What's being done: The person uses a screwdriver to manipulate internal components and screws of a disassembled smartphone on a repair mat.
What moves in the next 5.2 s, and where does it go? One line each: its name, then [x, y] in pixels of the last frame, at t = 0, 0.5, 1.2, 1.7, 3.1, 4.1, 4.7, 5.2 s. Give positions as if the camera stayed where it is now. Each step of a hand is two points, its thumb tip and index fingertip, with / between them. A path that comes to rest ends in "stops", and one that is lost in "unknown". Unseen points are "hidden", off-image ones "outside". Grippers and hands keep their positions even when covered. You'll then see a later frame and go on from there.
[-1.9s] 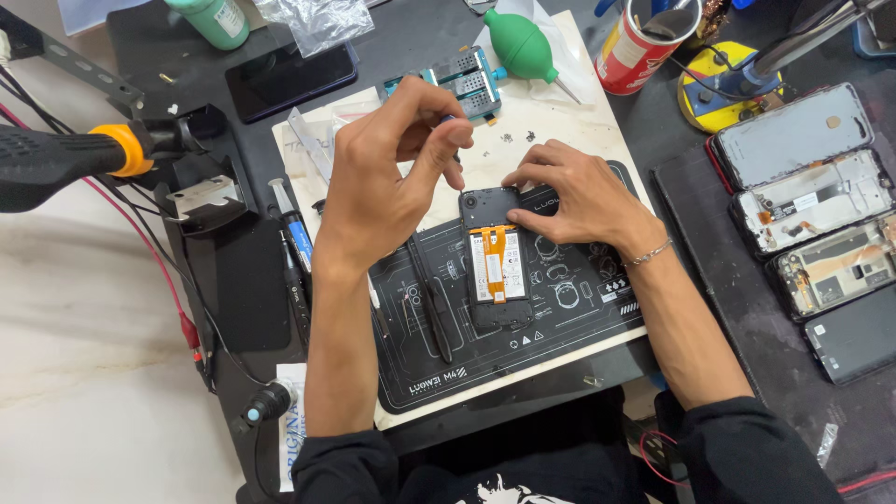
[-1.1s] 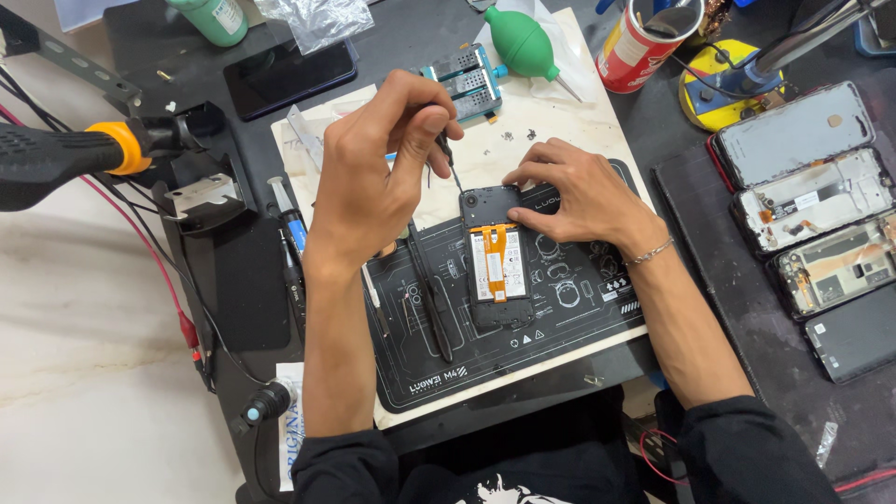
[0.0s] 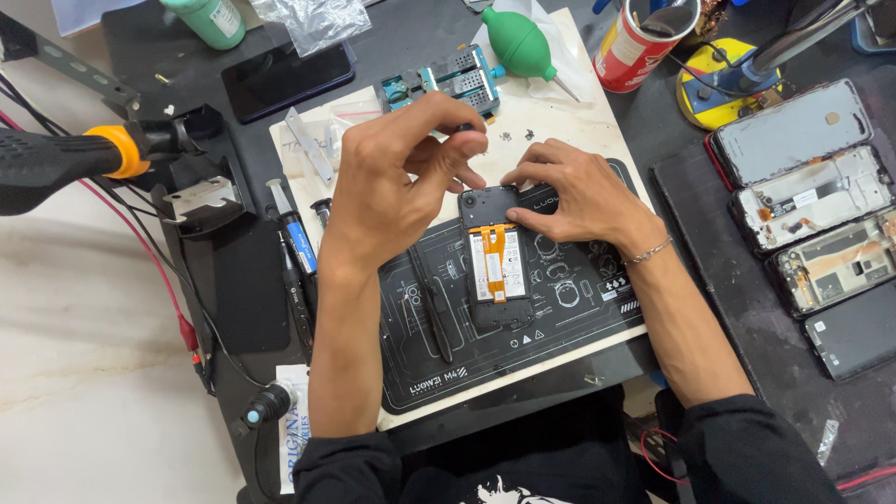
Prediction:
precision screwdriver with dark handle and blue cap: [463, 148] [456, 143] [445, 147] stops
left hand: [481, 136]/[477, 131] [479, 121]/[475, 117] [457, 122]/[474, 127] [453, 118]/[464, 122] [441, 117]/[465, 117] [465, 130]/[453, 129] [457, 129]/[460, 121] [442, 118]/[464, 117]
right hand: [514, 216]/[510, 183] [514, 217]/[509, 184] [514, 216]/[511, 183] [543, 290]/[503, 175] [526, 284]/[502, 167] [507, 209]/[494, 178] [511, 213]/[500, 176] [509, 244]/[497, 176]

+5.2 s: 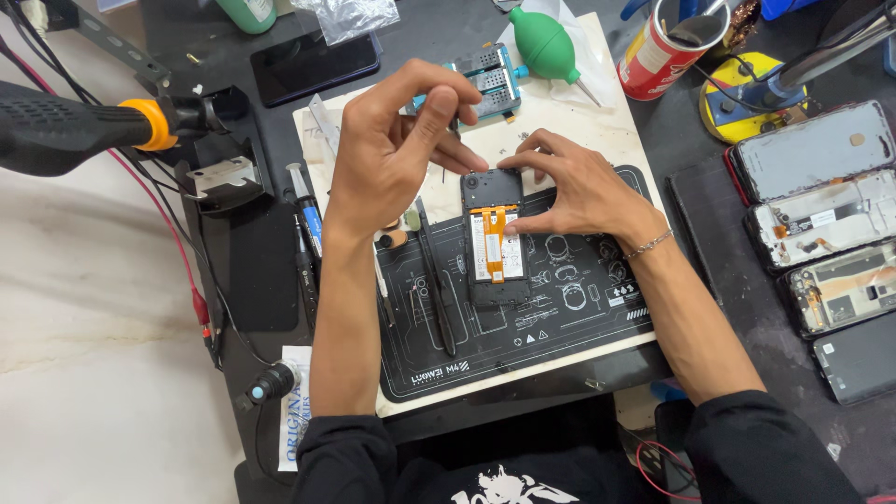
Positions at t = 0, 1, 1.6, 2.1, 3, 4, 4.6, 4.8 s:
left hand: [452, 94]/[473, 97] [467, 101]/[466, 92] [437, 91]/[469, 96] [446, 93]/[474, 99] [459, 102]/[465, 89] [455, 98]/[462, 85] [462, 113]/[463, 98] [457, 115]/[451, 95]

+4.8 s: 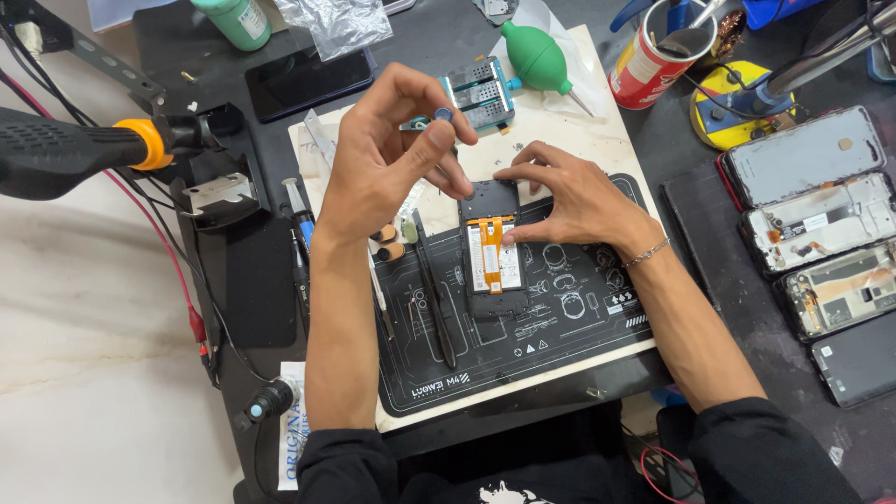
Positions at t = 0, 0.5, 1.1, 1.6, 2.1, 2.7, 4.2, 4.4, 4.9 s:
precision screwdriver with dark handle and blue cap: [451, 141] [459, 131] [456, 128] [442, 122] [441, 124] [460, 131] [457, 134] [463, 135] [473, 137]
left hand: [450, 129]/[444, 110] [415, 96]/[437, 88] [414, 100]/[436, 90] [399, 93]/[418, 86] [400, 95]/[419, 86] [432, 103]/[450, 101] [430, 103]/[448, 99] [435, 103]/[453, 99] [451, 111]/[470, 107]
right hand: [505, 247]/[497, 178] [507, 194]/[509, 173] [500, 177]/[502, 169] [503, 170]/[503, 163] [515, 174]/[510, 166] [511, 189]/[503, 177] [527, 186]/[505, 171] [524, 187]/[501, 173] [516, 200]/[503, 178]

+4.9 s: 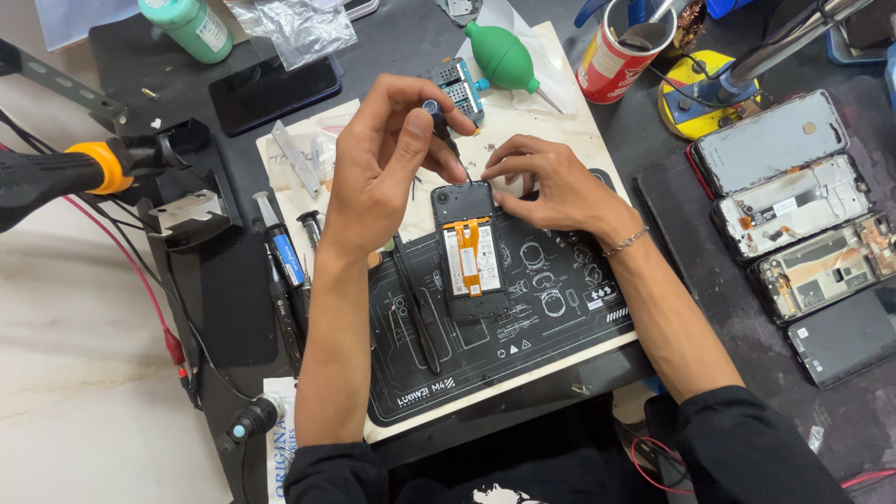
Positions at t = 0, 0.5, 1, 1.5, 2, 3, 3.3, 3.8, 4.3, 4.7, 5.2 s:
precision screwdriver with dark handle and blue cap: [447, 139] [461, 141] [480, 137] [478, 121] [476, 126] [487, 133] [485, 134] [484, 137] [487, 139] [483, 137] [492, 145]
left hand: [422, 113]/[442, 108] [455, 120]/[480, 104] [498, 120]/[493, 100] [488, 71]/[505, 64] [502, 75]/[490, 76] [519, 107]/[503, 97] [511, 101]/[499, 87] [521, 114]/[507, 108] [528, 115]/[511, 111] [511, 102]/[516, 109] [524, 126]/[494, 115]
right hand: [498, 198]/[484, 176] [493, 226]/[482, 181] [496, 239]/[484, 180] [498, 246]/[484, 179] stops

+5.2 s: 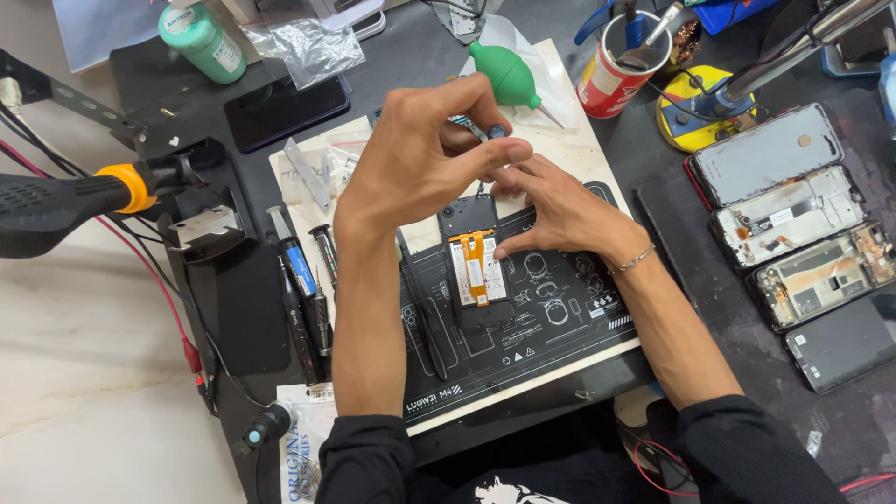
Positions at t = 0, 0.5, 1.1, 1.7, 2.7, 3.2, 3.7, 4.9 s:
precision screwdriver with dark handle and blue cap: [490, 158] [491, 158] [516, 298] [517, 300] [530, 241] [505, 205] [445, 183] [465, 132]
left hand: [521, 141]/[492, 130] [503, 128]/[492, 129] [536, 194]/[529, 113] [479, 174]/[456, 173] [475, 216]/[457, 203] [489, 250]/[472, 228] [420, 189]/[415, 176] [469, 93]/[450, 88]
right hand: [498, 256]/[487, 181] [499, 261]/[488, 180] [499, 259]/[497, 196] [495, 263]/[524, 240] [521, 191]/[523, 194] [542, 152]/[536, 157] [515, 206]/[513, 197] [504, 242]/[497, 194]

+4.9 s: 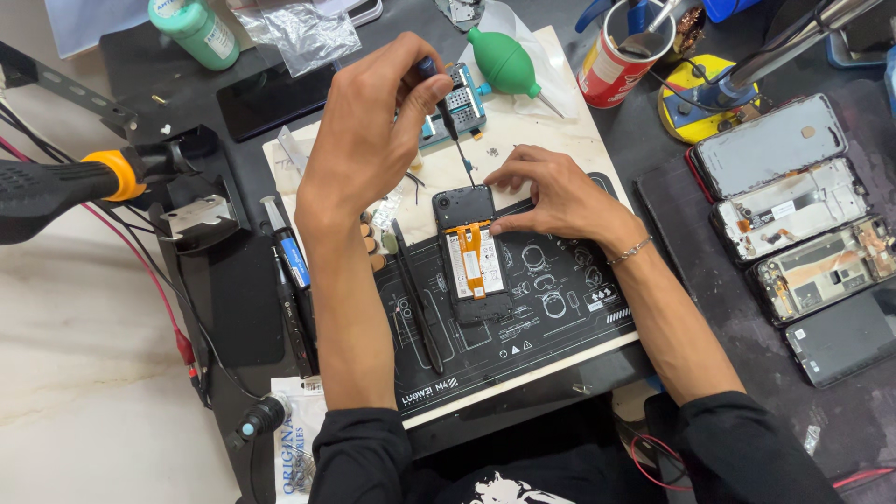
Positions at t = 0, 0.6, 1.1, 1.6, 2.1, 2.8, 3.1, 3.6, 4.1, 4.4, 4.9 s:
precision screwdriver with dark handle and blue cap: [447, 118] [458, 126] [472, 131] [474, 133] [475, 144] [474, 139] [478, 143] [478, 141] [477, 135] [481, 143] [481, 144]
left hand: [451, 78]/[431, 73] [463, 88]/[458, 79] [481, 98]/[491, 94] [504, 106]/[488, 102] [491, 122]/[491, 128] [498, 110]/[512, 106] [501, 119]/[497, 109] [498, 111]/[495, 112] [492, 102]/[491, 113] [505, 122]/[485, 119] [504, 125]/[481, 124]

